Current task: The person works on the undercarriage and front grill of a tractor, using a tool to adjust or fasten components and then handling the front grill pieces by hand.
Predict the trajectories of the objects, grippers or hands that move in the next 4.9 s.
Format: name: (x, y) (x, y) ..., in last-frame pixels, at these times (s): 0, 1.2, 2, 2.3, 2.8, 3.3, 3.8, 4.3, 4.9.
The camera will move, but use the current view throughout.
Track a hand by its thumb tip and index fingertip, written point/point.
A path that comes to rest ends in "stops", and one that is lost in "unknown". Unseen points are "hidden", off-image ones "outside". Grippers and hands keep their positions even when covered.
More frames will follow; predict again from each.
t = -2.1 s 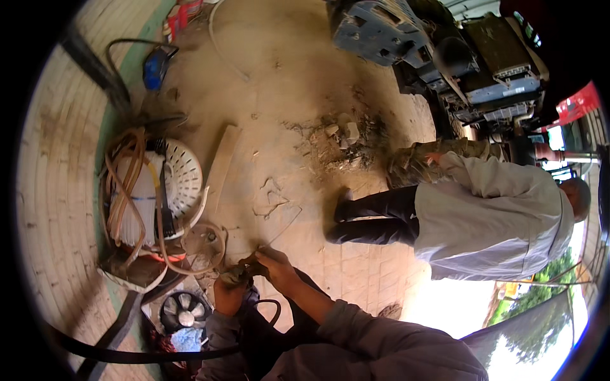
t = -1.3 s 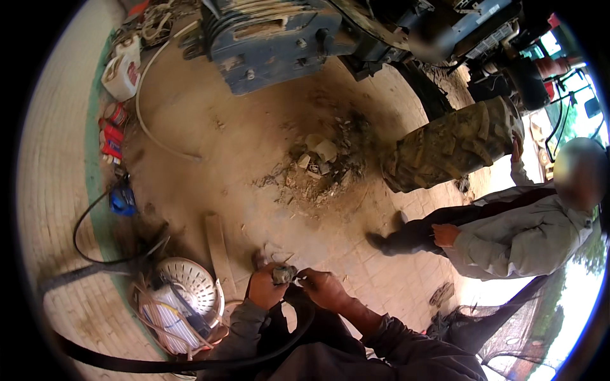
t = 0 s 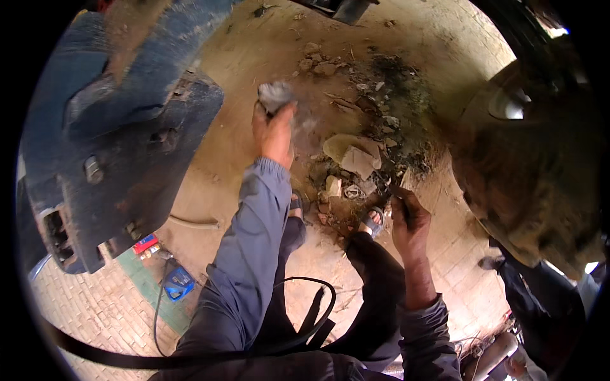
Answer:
dirty grey rag: (276, 97) (324, 19) (326, 20) (325, 17) (323, 17) (321, 16) (292, 22) (284, 3) (294, 2)
thin metal wire rod: (399, 183) (381, 182) (388, 189) (385, 188) (387, 196) (389, 195) (379, 185) (360, 78) (318, 12)
left hand: (289, 103)/(281, 92) (293, 1)/outside outside outside outside outside (255, 18)/(278, 10) outside (290, 1)/outside
right hand: (395, 204)/(392, 192) (400, 206)/(396, 198) (404, 215)/(401, 206) (403, 213)/(400, 204) (403, 220)/(401, 211) (405, 220)/(403, 210) (396, 212)/(394, 199) (386, 119)/(377, 93) (340, 37)/(338, 27)

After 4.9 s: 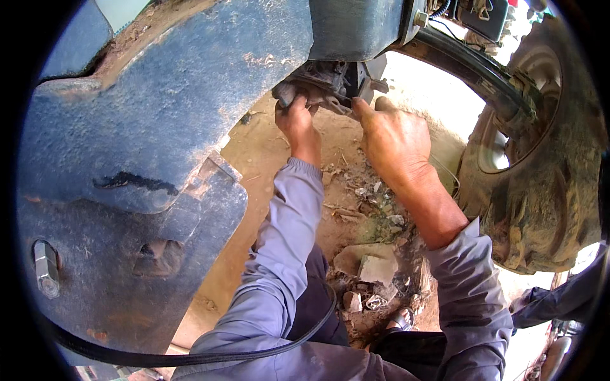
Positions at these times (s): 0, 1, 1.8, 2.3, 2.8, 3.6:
dirty grey rag: (303, 94) (331, 104) (318, 98) (317, 96) (314, 98) (316, 101)
thin metal wire rod: (345, 98) (425, 148) (362, 105) (364, 109) (361, 105) (456, 111)
left hand: (301, 92)/(291, 86) (320, 98)/(312, 89) (309, 92)/(301, 86) (319, 95)/(312, 89) (331, 100)/(321, 93) (333, 105)/(326, 99)
right hand: (371, 125)/(366, 114) (353, 133)/(350, 121) (386, 128)/(375, 115) (388, 135)/(384, 124) (387, 131)/(382, 118) (388, 107)/(377, 101)

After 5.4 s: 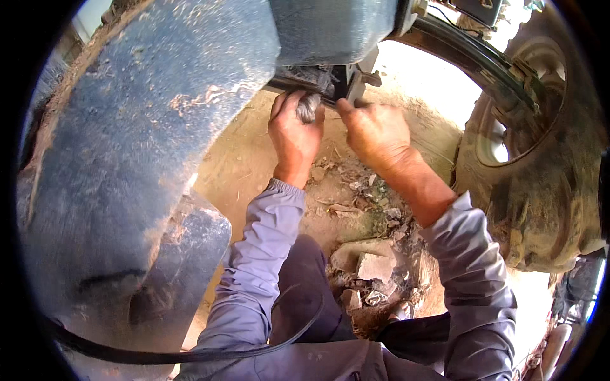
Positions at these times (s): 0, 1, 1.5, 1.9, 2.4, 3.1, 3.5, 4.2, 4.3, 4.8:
dirty grey rag: (308, 106) (323, 108) (321, 107) (324, 106) (328, 102) (329, 105) (319, 105) (327, 101) stops
thin metal wire rod: (419, 145) (355, 107) (430, 141) (341, 100) (439, 129) (432, 152) (357, 107) (366, 102) (355, 99) (419, 130)
left hand: (320, 108)/(306, 91) (334, 132)/(308, 96) (301, 94)/(298, 90) (301, 89)/(304, 89) (296, 86)/(299, 83) (303, 88)/(300, 84) (329, 104)/(309, 91) (334, 100)/(320, 96) (330, 107)/(319, 98) (298, 101)/(302, 100)
right hand: (352, 124)/(348, 112) (387, 133)/(375, 119) (357, 118)/(346, 101) (368, 126)/(356, 113) (350, 109)/(340, 92) (354, 137)/(342, 122) (388, 129)/(376, 115) (399, 128)/(388, 115) (388, 124)/(376, 113) (339, 131)/(331, 116)

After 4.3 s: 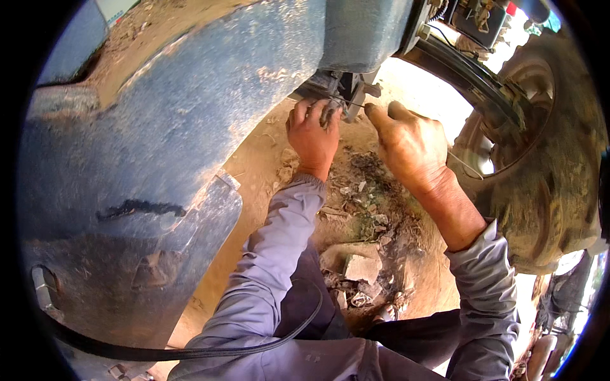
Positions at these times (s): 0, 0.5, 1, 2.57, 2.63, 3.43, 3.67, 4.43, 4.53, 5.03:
dirty grey rag: (330, 110) (329, 106) (324, 108) (323, 108) (323, 107) (321, 103) (320, 102) (332, 106) stops
thin metal wire rod: (360, 106) (413, 137) (319, 137) (331, 124) (332, 121) (326, 122) (323, 121) (352, 123) (352, 116) (343, 114)
left hand: (334, 112)/(325, 103) (305, 103)/(309, 103) (300, 102)/(305, 108) (301, 87)/(308, 97) (302, 88)/(308, 100) (300, 91)/(307, 104) (287, 86)/(296, 99) (313, 91)/(321, 103) (313, 89)/(320, 100) (309, 90)/(318, 99)
right hand: (387, 130)/(377, 119) (342, 133)/(336, 120) (343, 166)/(341, 154) (356, 153)/(355, 145) (357, 153)/(356, 145) (356, 149)/(349, 138) (359, 146)/(347, 134) (381, 147)/(375, 139) (381, 135)/(374, 127) (369, 135)/(362, 125)

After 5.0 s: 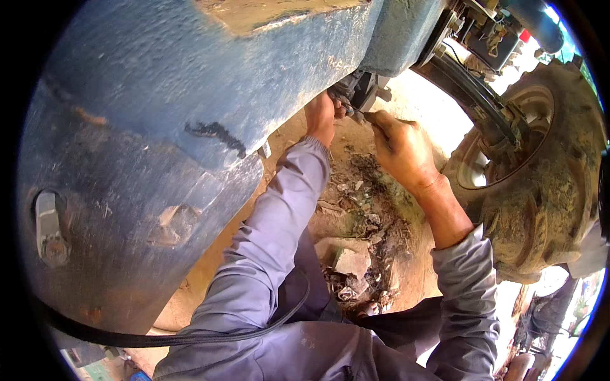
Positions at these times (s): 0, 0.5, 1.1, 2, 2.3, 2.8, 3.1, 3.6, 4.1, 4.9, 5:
dirty grey rag: (345, 103) (329, 100) (337, 102) (334, 96) (334, 99) (335, 100) (324, 97) (322, 97) (323, 97) (336, 101) (339, 100)
thin metal wire rod: (356, 110) (319, 112) (370, 128) (378, 131) (384, 132) (393, 147) (387, 149) (382, 130) (384, 128) (377, 138) (367, 130)
left hand: (323, 85)/(331, 94) (324, 97)/(316, 93) (325, 96)/(314, 90) (337, 99)/(321, 92) (335, 101)/(317, 91) (352, 108)/(323, 84) (324, 89)/(313, 83) (326, 89)/(316, 84) (326, 90)/(316, 86) (350, 122)/(336, 94) (349, 121)/(339, 94)
right hand: (377, 131)/(372, 122) (356, 141)/(346, 122) (400, 163)/(394, 149) (412, 173)/(406, 158) (420, 176)/(413, 159) (427, 199)/(424, 186) (422, 192)/(417, 181) (410, 161)/(404, 151) (421, 162)/(413, 150) (419, 182)/(412, 167) (407, 165)/(398, 153)

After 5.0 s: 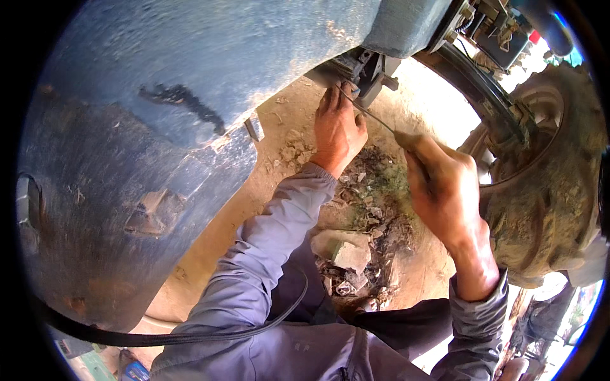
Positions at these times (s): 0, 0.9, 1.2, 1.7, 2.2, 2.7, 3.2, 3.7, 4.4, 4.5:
dirty grey rag: (345, 88) (339, 89) (335, 90) (339, 90) (338, 93) (337, 91) (334, 88) (325, 83) (310, 74) (311, 75)
thin metal wire rod: (374, 116) (359, 94) (344, 73) (362, 101) (353, 95) (368, 89) (375, 106) (410, 143) (398, 163) (400, 163)
left hand: (355, 110)/(345, 81) (334, 78)/(329, 73) (323, 72)/(321, 68) (323, 74)/(322, 71) (317, 72)/(318, 68) (318, 70)/(317, 65) (333, 75)/(323, 69) (331, 83)/(323, 73) (288, 62)/(287, 58) (288, 61)/(287, 58)
right hand: (416, 156)/(407, 142) (393, 127)/(387, 115) (369, 105)/(368, 101) (391, 138)/(385, 122) (388, 129)/(377, 112) (402, 118)/(394, 106) (404, 144)/(401, 133) (436, 207)/(437, 201) (428, 223)/(428, 215) (429, 223)/(430, 214)

